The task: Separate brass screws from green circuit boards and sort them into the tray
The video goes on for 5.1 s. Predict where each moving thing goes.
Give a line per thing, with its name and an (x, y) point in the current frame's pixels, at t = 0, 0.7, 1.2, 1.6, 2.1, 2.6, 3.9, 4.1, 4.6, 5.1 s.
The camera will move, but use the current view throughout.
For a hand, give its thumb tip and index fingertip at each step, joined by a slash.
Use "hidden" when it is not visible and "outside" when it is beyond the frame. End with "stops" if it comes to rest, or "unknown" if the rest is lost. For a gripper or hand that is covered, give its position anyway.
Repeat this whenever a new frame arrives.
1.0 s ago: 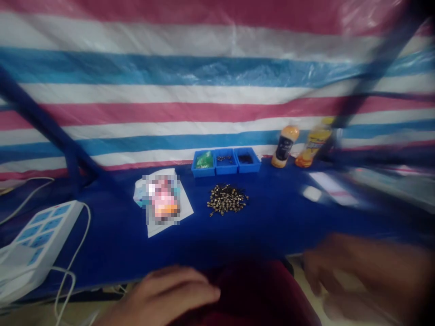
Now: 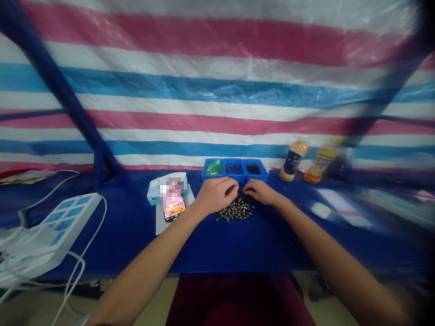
left hand: (236, 188)/(238, 189) (167, 185)/(178, 184) (157, 192)/(171, 188) (173, 169)/(180, 167) (239, 193)/(235, 194) (226, 182)/(226, 185) (235, 193)/(234, 193) (234, 194)/(231, 195) stops
right hand: (246, 193)/(242, 194) (248, 193)/(244, 195) (249, 191)/(243, 190) (248, 187)/(245, 187) (241, 183)/(238, 181) (233, 176)/(234, 185) (243, 181)/(247, 184) (238, 197)/(239, 195) (240, 193)/(238, 195) (244, 190)/(238, 190)

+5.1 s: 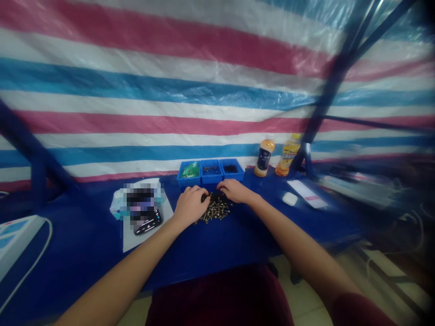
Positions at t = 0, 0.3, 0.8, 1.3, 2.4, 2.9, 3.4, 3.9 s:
left hand: (209, 197)/(208, 197) (208, 196)/(208, 197) (209, 197)/(209, 198) (210, 194)/(211, 194) (208, 183)/(210, 191) (210, 188)/(210, 193) (206, 192)/(209, 193) (208, 194)/(210, 195)
right hand: (221, 190)/(216, 191) (225, 190)/(219, 193) (224, 195)/(222, 195) (220, 191)/(218, 191) (214, 184)/(219, 192) (219, 171)/(221, 180) (225, 184)/(220, 184) (221, 192)/(217, 193)

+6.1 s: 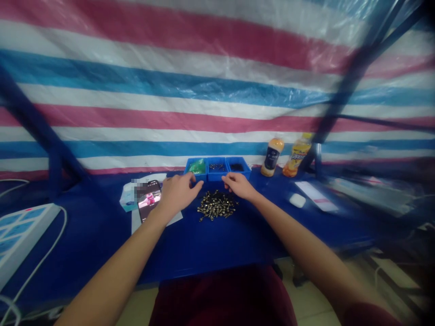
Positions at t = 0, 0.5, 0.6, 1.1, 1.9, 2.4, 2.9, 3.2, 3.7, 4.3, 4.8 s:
left hand: (203, 182)/(194, 184) (212, 191)/(206, 192) (211, 192)/(207, 192) (213, 197)/(210, 195) (204, 187)/(192, 191) (194, 180)/(183, 183) (215, 189)/(213, 190) (214, 188)/(213, 190) (216, 191)/(211, 195) (216, 195)/(212, 197) (210, 199)/(210, 200)
right hand: (223, 178)/(226, 185) (235, 170)/(234, 171) (232, 178)/(230, 178) (227, 191)/(221, 193) (228, 189)/(225, 191) (230, 186)/(224, 184) (218, 188)/(215, 182) (217, 184)/(219, 188) (233, 173)/(235, 179) (237, 168)/(241, 174) (221, 197)/(218, 195)

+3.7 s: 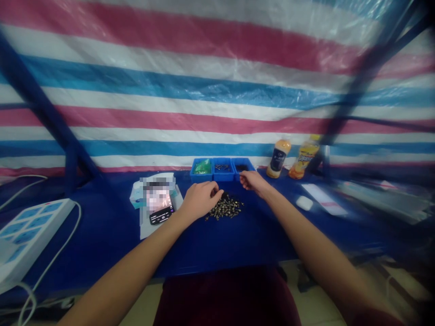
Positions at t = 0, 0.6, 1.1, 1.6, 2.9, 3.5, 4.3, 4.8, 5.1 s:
left hand: (222, 190)/(217, 195) (222, 194)/(218, 197) (216, 198)/(216, 199) (215, 197)/(216, 200) (219, 185)/(220, 184) (219, 184)/(222, 183) (221, 188)/(224, 189) (221, 194)/(219, 190) (221, 199)/(220, 196)
right hand: (239, 174)/(240, 180) (243, 169)/(247, 174) (227, 197)/(224, 195) (228, 194)/(222, 194) (221, 185)/(219, 183) (223, 185)/(225, 188) (245, 169)/(245, 174) (235, 176)/(239, 180) (224, 196)/(225, 193)

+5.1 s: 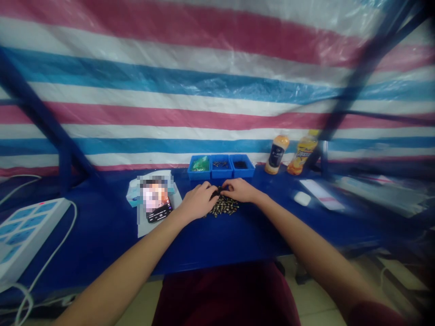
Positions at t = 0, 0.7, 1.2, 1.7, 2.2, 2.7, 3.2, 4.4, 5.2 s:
blue plastic tray of small black parts: (241, 166) (241, 166) (241, 166) (241, 166) (241, 166) (240, 164) (240, 156) (243, 167) (244, 166)
left hand: (219, 196)/(218, 193) (221, 192)/(220, 189) (218, 187)/(218, 188) (222, 187)/(221, 183) (219, 190)/(218, 189) (217, 193)/(216, 192) stops
right hand: (222, 193)/(223, 190) (222, 184)/(219, 187) (221, 182)/(221, 185) (226, 177)/(230, 184) (239, 166)/(239, 169) (238, 175)/(237, 169) (244, 172)/(242, 171) (242, 181)/(244, 177) (242, 176)/(239, 172)

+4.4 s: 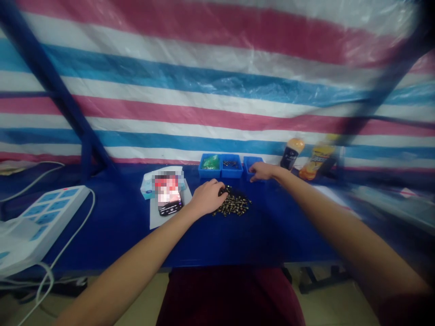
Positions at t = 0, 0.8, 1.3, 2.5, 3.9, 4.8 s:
right hand: (251, 181)/(254, 178) (252, 177)/(250, 172) (250, 180)/(248, 174) (247, 182)/(249, 176) (251, 170)/(251, 175) (267, 168)/(269, 173)

